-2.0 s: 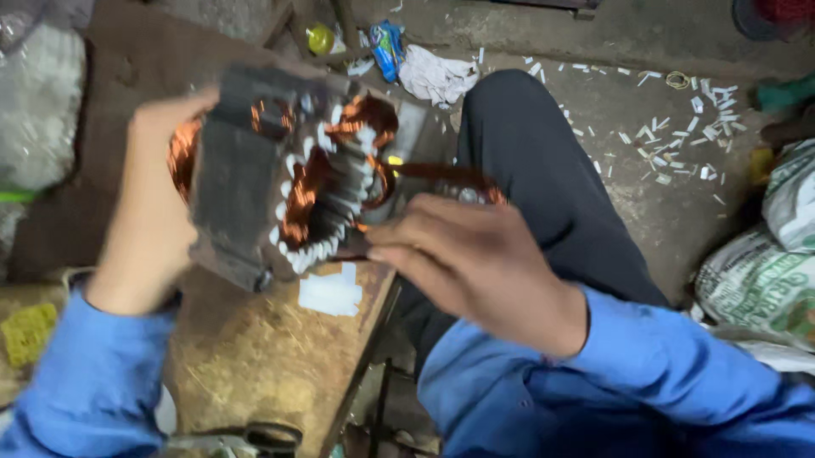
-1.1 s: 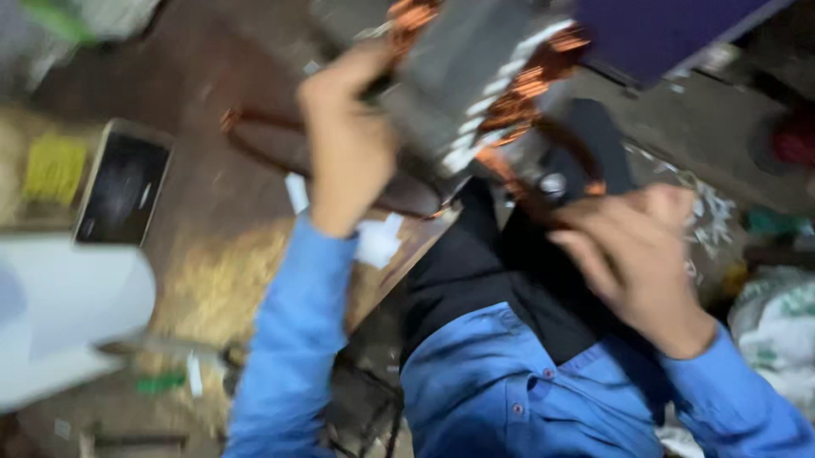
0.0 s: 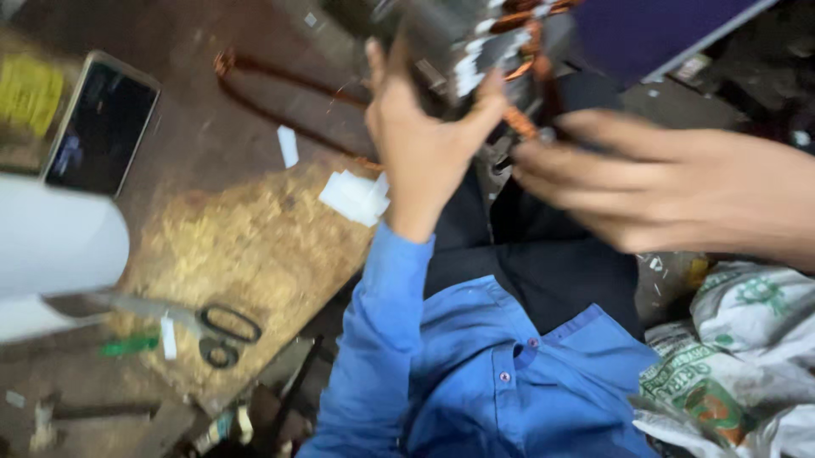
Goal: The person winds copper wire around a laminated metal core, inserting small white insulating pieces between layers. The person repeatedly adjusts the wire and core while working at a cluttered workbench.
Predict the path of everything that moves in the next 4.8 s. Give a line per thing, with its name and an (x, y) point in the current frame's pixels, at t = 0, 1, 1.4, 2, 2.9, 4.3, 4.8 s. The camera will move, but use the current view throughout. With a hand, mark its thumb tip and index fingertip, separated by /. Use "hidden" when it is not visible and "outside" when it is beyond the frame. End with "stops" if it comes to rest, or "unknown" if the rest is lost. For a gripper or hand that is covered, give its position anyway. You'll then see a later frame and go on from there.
laminated stator core with copper windings: (471, 38) outside (518, 10) (546, 22) (476, 17) (463, 49) (457, 51)
left hand: (490, 80)/(421, 18) (592, 36)/(631, 78) outside (479, 14)/outside (446, 8)/outside unknown
right hand: (621, 200)/(550, 169) (567, 88)/(609, 39) (572, 47)/outside (587, 87)/(601, 54) (561, 78)/(568, 64) (564, 84)/(601, 73) (568, 95)/(618, 74)

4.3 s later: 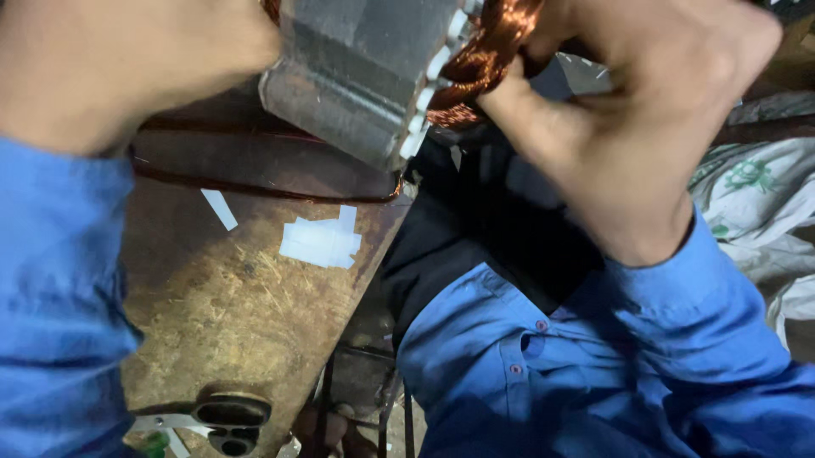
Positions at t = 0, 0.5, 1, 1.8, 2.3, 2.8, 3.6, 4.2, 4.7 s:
laminated stator core with copper windings: (382, 70) (375, 69) (405, 30) (405, 30) (405, 30) (405, 30) outside outside outside
small white insulating strip: hidden hidden hidden (436, 249) (492, 278) (520, 204) hidden hidden hidden
right hand: (534, 54)/(587, 31) (541, 64)/(609, 26) (520, 42)/(566, 20) (453, 263)/(444, 234) (493, 279)/(491, 260) (520, 197)/(527, 188) (528, 58)/(546, 29) (514, 40)/(535, 33) (529, 33)/(529, 12)

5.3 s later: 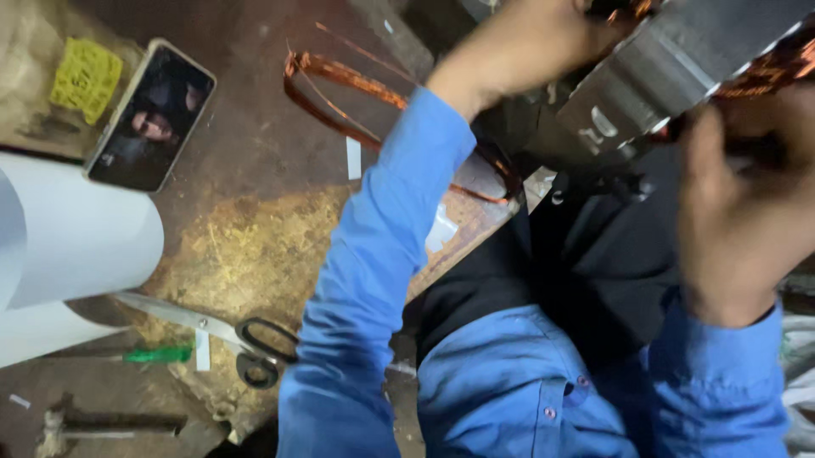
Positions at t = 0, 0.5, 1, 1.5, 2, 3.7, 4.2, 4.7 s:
laminated stator core with copper windings: (688, 64) (669, 77) (653, 49) (650, 55) (619, 72) (649, 115) (650, 70) (651, 65)
left hand: (634, 23)/(631, 15) (602, 36)/(608, 31) (549, 69)/(588, 52) (593, 61)/(615, 8) (538, 92)/(567, 57) (549, 94)/(566, 73) (504, 84)/(527, 49) (509, 79)/(519, 48)
right hand: (712, 145)/(719, 142) (695, 106)/(703, 93) (600, 166)/(647, 137) (651, 112)/(662, 96) (599, 171)/(618, 170) (644, 196)/(663, 199) (631, 170)/(662, 180) (621, 164)/(644, 171)

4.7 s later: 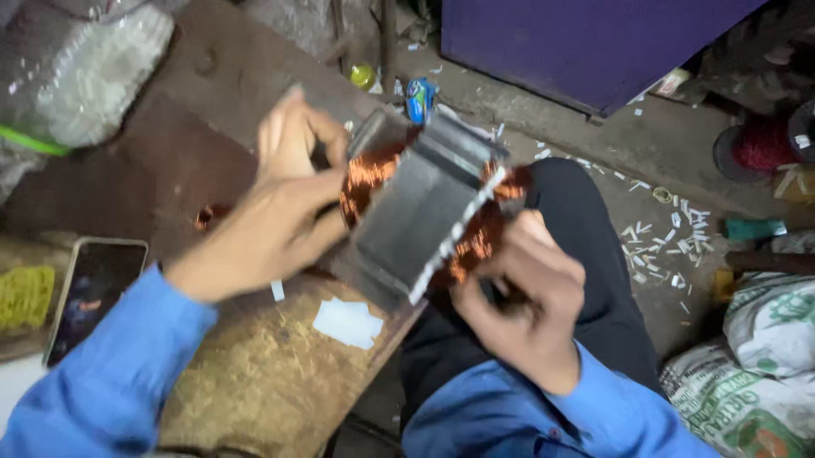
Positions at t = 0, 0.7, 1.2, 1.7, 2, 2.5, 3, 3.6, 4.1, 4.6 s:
laminated stator core with copper windings: (427, 210) (418, 204) (407, 210) (430, 205) (430, 205) (430, 205) (430, 205) (430, 205) (430, 205) (392, 228)
small white insulating strip: hidden hidden hidden hidden hidden hidden (397, 331) (478, 369) (509, 289) (467, 282)
pile of white insulating paper pieces: (348, 323) (348, 323) (348, 323) (348, 323) (356, 319) (331, 329) (327, 296) stops
left hand: (348, 220)/(343, 199) (384, 277)/(371, 237) (366, 265)/(347, 210) (277, 337)/(241, 306) (356, 389)/(354, 389) (373, 356)/(356, 332) (390, 336)/(392, 333) (462, 392)/(456, 389) (417, 348)/(345, 277) (384, 265)/(368, 177)
right hand: (470, 262)/(485, 268) (442, 263)/(442, 236) (440, 265)/(455, 263) (414, 351)/(409, 327) (413, 335)/(401, 323) (349, 316)/(340, 306) (407, 354)/(401, 328) (481, 367)/(478, 355) (512, 297)/(512, 283) (452, 281)/(458, 260)

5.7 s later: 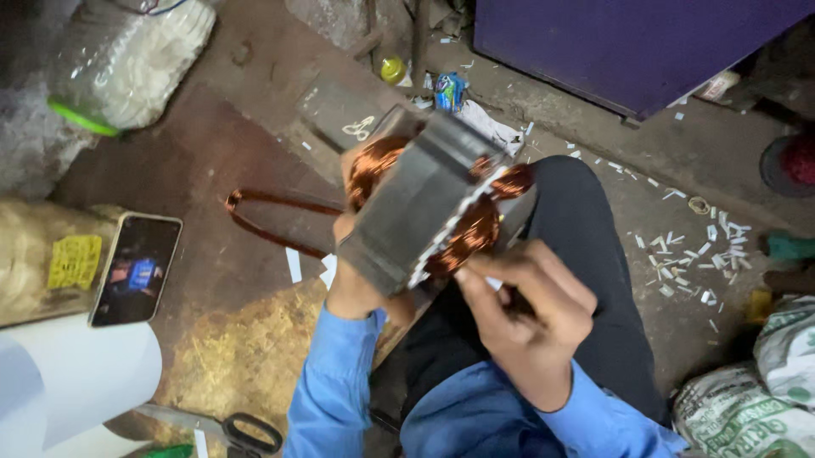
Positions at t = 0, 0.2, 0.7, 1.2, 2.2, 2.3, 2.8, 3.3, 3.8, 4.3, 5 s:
laminated stator core with copper windings: (420, 204) (457, 170) (473, 154) (475, 158) (480, 160) (479, 159) (489, 153) (476, 147) (421, 184) stops
small white insulating strip: (490, 281) (486, 252) (499, 255) hidden hidden hidden hidden hidden hidden hidden hidden
left hand: (444, 258)/(419, 188) (456, 288)/(425, 203) (460, 277)/(445, 192) (463, 285)/(448, 188) (462, 281)/(443, 185) (461, 278)/(438, 186) (446, 267)/(418, 190) (399, 178)/(389, 142) (390, 168)/(382, 150) (377, 192)/(376, 157) (457, 324)/(367, 199)
right hand: (461, 261)/(476, 254) (479, 250)/(495, 246) (476, 240)/(489, 240) (473, 233)/(489, 231) (470, 234)/(484, 229) (478, 239)/(489, 233) (491, 242)/(499, 232) (482, 235)/(499, 206) (486, 257)/(476, 228) (468, 275)/(475, 223) (514, 227)/(575, 174)

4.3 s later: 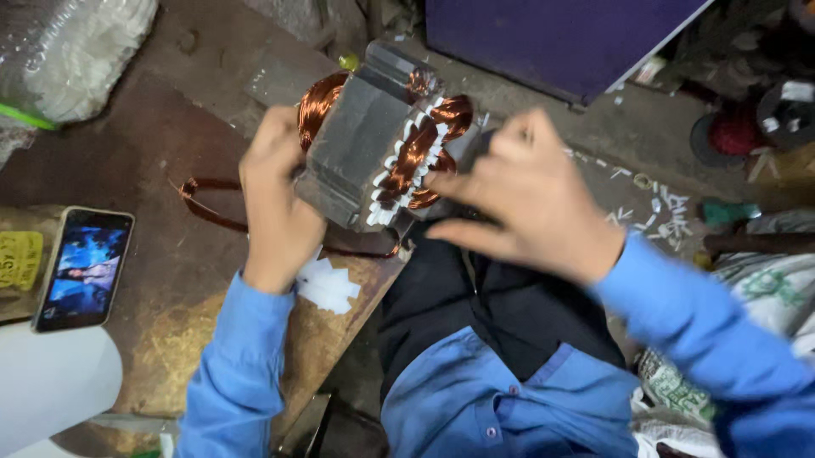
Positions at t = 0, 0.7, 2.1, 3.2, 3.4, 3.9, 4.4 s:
laminated stator core with copper windings: (376, 140) (373, 134) (373, 134) (389, 133) (354, 155) (329, 167) (357, 154)
metal vise handle: hidden (473, 222) (473, 222) (495, 198) (442, 229) (478, 214) (478, 216)
left hand: (335, 159)/(331, 124) (418, 270)/(324, 159) (307, 202)/(309, 209) (347, 125)/(373, 22) (331, 124)/(358, 35) (186, 224)/(273, 109) (268, 213)/(292, 116)
right hand: (428, 233)/(430, 181) (466, 184)/(516, 128) (492, 175)/(500, 160) (533, 90)/(524, 54) (450, 323)/(426, 252) (440, 242)/(424, 240) (418, 241)/(480, 146)

